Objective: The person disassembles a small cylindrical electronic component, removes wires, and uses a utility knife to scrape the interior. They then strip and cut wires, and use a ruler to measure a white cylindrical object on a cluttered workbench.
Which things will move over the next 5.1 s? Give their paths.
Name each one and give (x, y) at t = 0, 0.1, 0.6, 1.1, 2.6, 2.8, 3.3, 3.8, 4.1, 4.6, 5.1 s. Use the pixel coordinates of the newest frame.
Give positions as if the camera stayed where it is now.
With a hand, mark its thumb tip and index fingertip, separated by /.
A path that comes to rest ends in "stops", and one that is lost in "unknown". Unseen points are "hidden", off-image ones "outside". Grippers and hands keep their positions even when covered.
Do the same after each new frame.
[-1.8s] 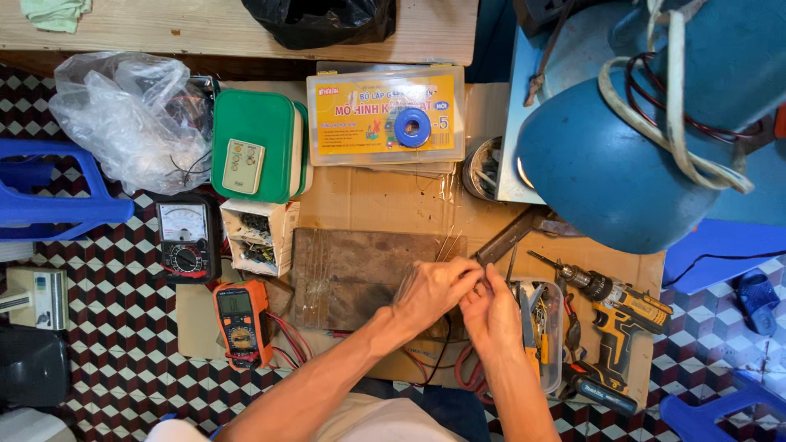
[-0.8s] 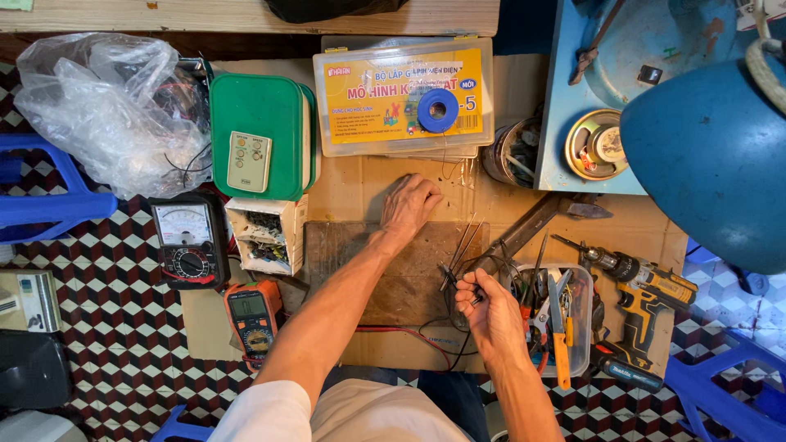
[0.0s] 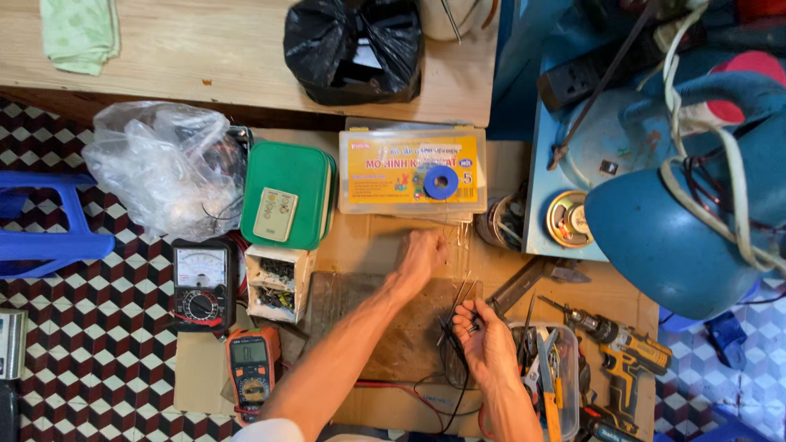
red-handled scissors: (529, 383) hidden hidden hidden (533, 424) (539, 434) stops
thin black wire: hidden hidden hidden hidden (443, 346) (443, 346) (442, 351) (451, 407) (454, 419) outside (393, 370)
black multimeter probe with lead: (450, 334) (452, 331) hidden hidden (453, 318) (446, 314) (442, 334) (508, 388) (599, 399) (534, 394) outside
left hand: (442, 245)/(442, 247) (450, 255)/(448, 252) (332, 223)/(327, 204) (330, 265)/(325, 251) (426, 334)/(422, 322) (451, 314)/(435, 303) (434, 306)/(431, 308) (444, 320)/(457, 312) (470, 390)/(458, 395) outside (304, 288)/(298, 289)
right hand: (481, 301)/(468, 305) (480, 285)/(466, 288) (392, 118)/(384, 116) (367, 86)/(366, 86) outside/(509, 416) outside outside (489, 403)/(481, 395) (566, 394)/(560, 397) (540, 393)/(518, 386) (450, 364)/(447, 365)

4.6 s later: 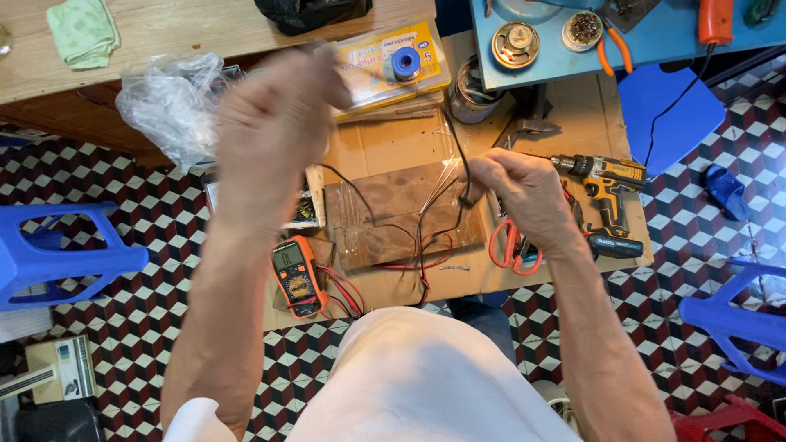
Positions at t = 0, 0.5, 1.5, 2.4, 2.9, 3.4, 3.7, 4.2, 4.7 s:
thin black wire: (348, 187) (351, 155) (348, 190) (348, 190) (348, 190) (348, 190) (348, 190) (348, 190) (358, 223)
black multimeter probe with lead: (452, 135) (475, 158) (475, 158) (475, 158) (418, 172) (471, 171) (499, 162) (452, 198) (452, 198)
red multimeter probe with lead: (403, 266) (403, 266) (403, 266) (403, 266) (403, 266) (423, 246) (462, 234) (431, 228) (431, 228)
left hand: (318, 70)/(342, 110) (268, 90)/(271, 111) (448, 250)/(430, 239) (369, 239)/(342, 222) (385, 227)/(382, 223) (397, 260)/(395, 251) (465, 198)/(455, 175) (418, 218)/(414, 215) (335, 178)/(324, 191)
right hand: (479, 166)/(470, 181) (450, 247)/(450, 252) (555, 255)/(549, 252) (482, 292)/(490, 273) (446, 259)/(434, 263) (501, 189)/(492, 199) (481, 205)/(474, 212) (469, 238)/(478, 221) (536, 274)/(539, 260)

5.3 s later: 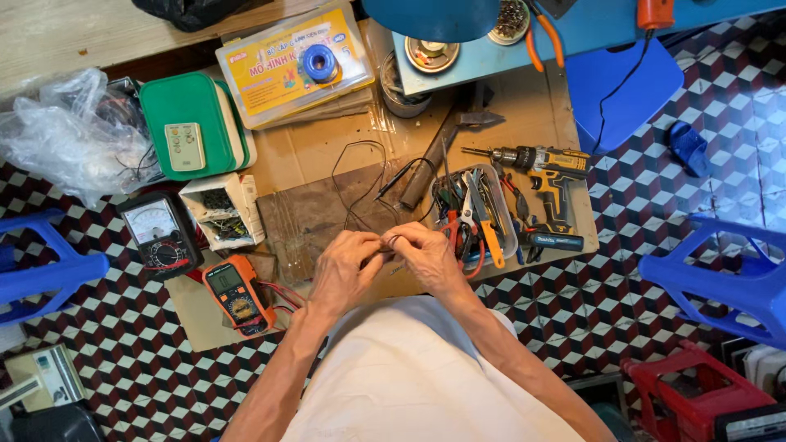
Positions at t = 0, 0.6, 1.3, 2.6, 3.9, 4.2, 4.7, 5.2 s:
red-handled scissors: (464, 233) (464, 233) (464, 233) (464, 233) (464, 233) (464, 233) (429, 224) (500, 247)
orange-handled knife: (486, 226) (486, 226) (486, 226) (486, 226) (486, 226) (474, 218) (455, 205) (509, 240)
thin black wire: (360, 182) (373, 191) (342, 174) (343, 103) (280, 186) (284, 171) (276, 187) (265, 195)
left hand: (381, 258)/(382, 241) (410, 250)/(416, 243) (397, 183)/(410, 182) (393, 157)/(401, 155) (203, 210)/(207, 216) (307, 227)/(306, 231) (342, 250)/(341, 250) (345, 249)/(347, 246)
right hand: (390, 237)/(383, 237) (416, 230)/(403, 227) (415, 173)/(404, 170) (405, 154)/(403, 148) (503, 202)/(505, 198) (425, 223)/(471, 193) (421, 228)/(467, 199) (503, 230)/(494, 215)

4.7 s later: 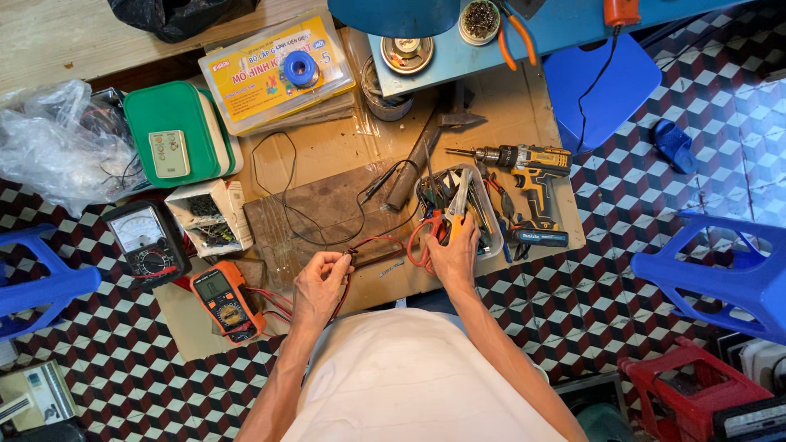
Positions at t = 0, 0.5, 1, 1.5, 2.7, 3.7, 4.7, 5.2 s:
red-handled scissors: (432, 233) (501, 261) (432, 245) (384, 253) outside outside stops
orange-handled knife: (458, 215) (512, 251) (502, 196) (526, 186) stops
thin black wire: (285, 196) (283, 196) (343, 205) (346, 205) (281, 204) (282, 196) (222, 161) (243, 155)
long tool with red wooden handle: hidden hidden hidden hidden outside outside (300, 199) (336, 213)
left hand: (347, 258)/(345, 258) (349, 258)/(351, 254) (413, 240)/(419, 254) (368, 259)/(380, 259) (297, 234)/(325, 226) (285, 237)/(292, 218) (270, 173)/(284, 156) (300, 165)/(314, 156)
right hand: (425, 237)/(470, 210) (507, 242)/(497, 226) (504, 216)/(499, 210) (435, 199)/(445, 194) outside outside (307, 121)/(294, 157) (351, 133)/(339, 156)

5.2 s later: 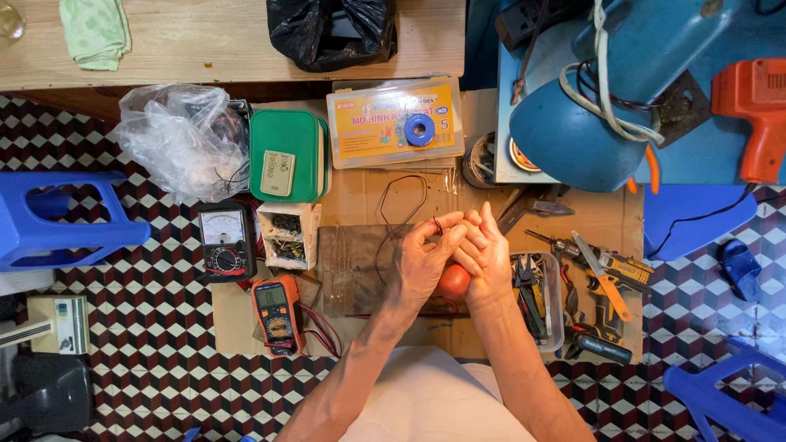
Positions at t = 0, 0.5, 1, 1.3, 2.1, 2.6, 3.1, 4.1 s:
thin black wire: (400, 203) (397, 202) (392, 205) (383, 201) (404, 211) (402, 220) (405, 219) hidden
long tool with red wooden handle: (461, 273) (451, 270) (447, 275) (438, 273) (426, 34) (416, 38) (414, 25) (435, 139)
left hand: (459, 231)/(462, 220) (450, 230)/(455, 219) (445, 232)/(447, 224) (434, 232)/(435, 219) (400, 237)/(407, 241) (403, 240)/(409, 244) (396, 250)/(402, 252) (419, 27)/(412, 1)
right hand: (491, 202)/(483, 224) (486, 201)/(475, 224) (474, 204)/(467, 229) (462, 202)/(451, 220) outside outside outside (428, 111)/(426, 112)

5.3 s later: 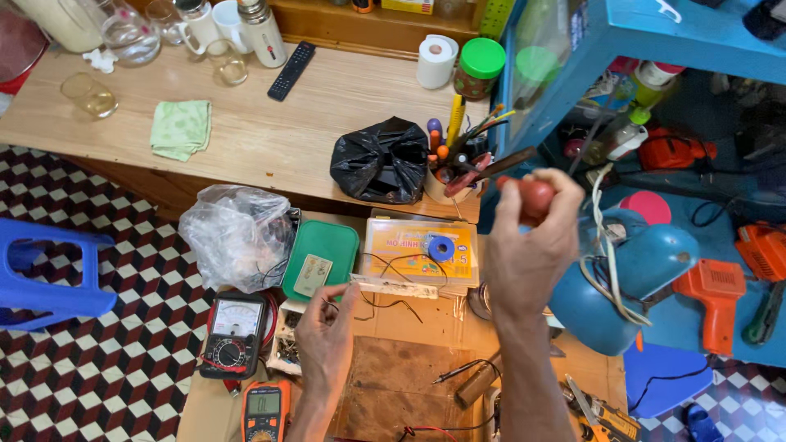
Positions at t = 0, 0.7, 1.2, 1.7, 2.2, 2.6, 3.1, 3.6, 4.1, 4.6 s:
long tool with red wooden handle: (531, 196) (459, 170) hidden hidden hidden hidden hidden hidden hidden hidden
metal ruler: (395, 287) (401, 329) (441, 405) (462, 423) (476, 437) (446, 414) (400, 433) outside (499, 436) (492, 434)
left hand: (354, 291)/(354, 291) (352, 320)/(357, 318) (438, 341)/(439, 336) (476, 364)/(476, 346) (427, 360)/(411, 327) (462, 359)/(467, 356) (425, 359)/(430, 354) (498, 404)/(494, 397) (550, 416)/(542, 406) (540, 411)/(533, 403)
right hand: (510, 183)/(539, 178) (454, 229)/(462, 210) (431, 394)/(431, 376) (455, 409)/(457, 386) (496, 421)/(467, 415) (457, 414)/(439, 419) outside/(545, 414) (534, 440)/(563, 413) outside/(540, 412) outside/(527, 411)

